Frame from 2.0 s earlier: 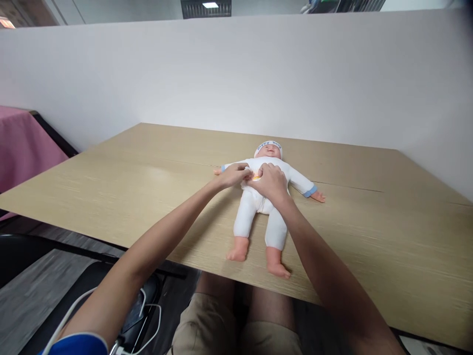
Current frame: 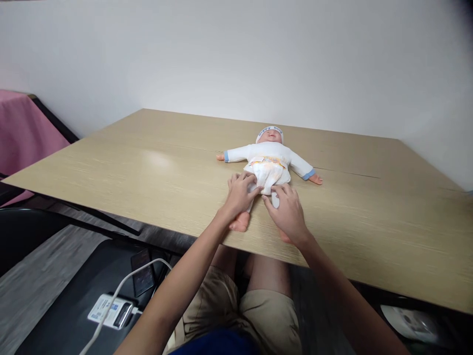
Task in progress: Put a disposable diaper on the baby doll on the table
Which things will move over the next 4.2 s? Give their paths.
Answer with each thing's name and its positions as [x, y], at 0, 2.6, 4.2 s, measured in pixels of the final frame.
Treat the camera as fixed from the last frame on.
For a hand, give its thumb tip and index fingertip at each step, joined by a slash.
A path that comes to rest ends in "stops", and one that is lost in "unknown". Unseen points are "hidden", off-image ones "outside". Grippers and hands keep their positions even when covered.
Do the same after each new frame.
left hand: [262, 187]/[258, 187] [261, 180]/[255, 182] [244, 156]/[240, 151]
right hand: [265, 196]/[267, 192] [270, 185]/[284, 185] [286, 162]/[289, 160]

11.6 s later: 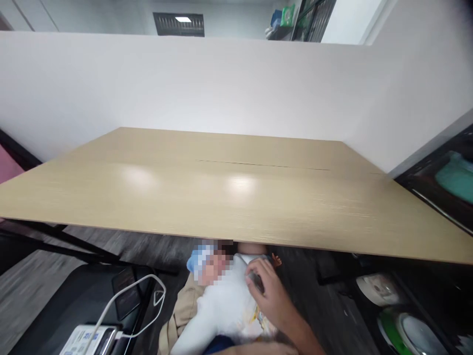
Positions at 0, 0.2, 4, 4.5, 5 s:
white disposable diaper: [260, 320] [277, 333] [258, 268] [260, 280] [262, 293]
left hand: outside [277, 346]/[270, 338] outside/[279, 328] outside/[278, 327] outside/[277, 330]
right hand: [250, 279]/[248, 280] [262, 284]/[256, 278] [264, 267]/[264, 248] unknown

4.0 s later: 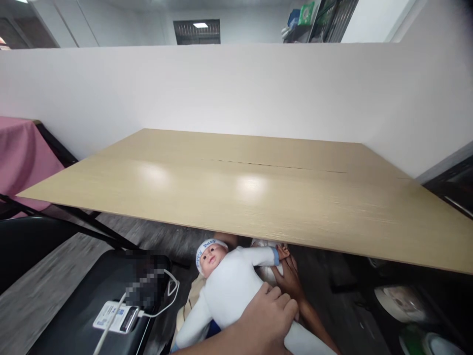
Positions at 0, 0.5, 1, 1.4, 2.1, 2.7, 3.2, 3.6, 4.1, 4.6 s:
baby doll in white outfit: [244, 304] [244, 304] [244, 305] [243, 308] [248, 317] [277, 249] [269, 239] [265, 213] [261, 182] [258, 164]
white disposable diaper: [268, 268] [269, 279] [271, 292] [271, 292] [271, 292] [271, 292] [271, 292] [271, 292] [271, 292] hidden
left hand: [299, 351]/[289, 320] [300, 354]/[288, 319] [292, 354]/[287, 322] [294, 353]/[298, 333] outside [237, 215]/[238, 204] [232, 214]/[227, 205] [233, 194]/[224, 189] [235, 170]/[227, 165] [233, 156]/[226, 151]

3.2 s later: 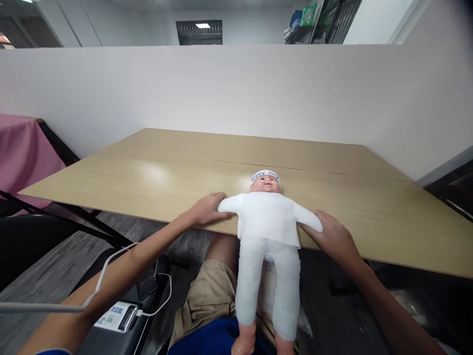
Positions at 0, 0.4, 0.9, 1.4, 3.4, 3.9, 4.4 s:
baby doll in white outfit: [268, 240] [265, 214] [262, 182] [259, 165] [258, 159] stops
white disposable diaper: [269, 294] [269, 294] [269, 294] hidden hidden hidden [255, 238]
left hand: [232, 214]/[227, 205] [234, 195]/[225, 189] [236, 170]/[227, 165] [234, 156]/[227, 151] unknown
right hand: [303, 221]/[308, 219] [291, 201]/[299, 202] [283, 175]/[289, 171] [278, 160]/[284, 157] unknown

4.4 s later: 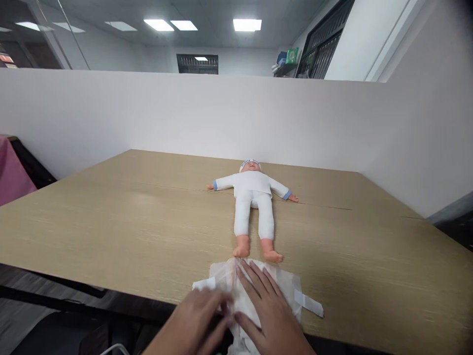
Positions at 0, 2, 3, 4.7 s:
baby doll in white outfit: [253, 194] [251, 180] [249, 193] [250, 213]
white disposable diaper: [253, 301] [249, 223] [249, 223] [249, 194]
left hand: [231, 319]/[236, 310] [269, 198]/[269, 187] [222, 228]/[238, 223] [244, 176]/[241, 181]

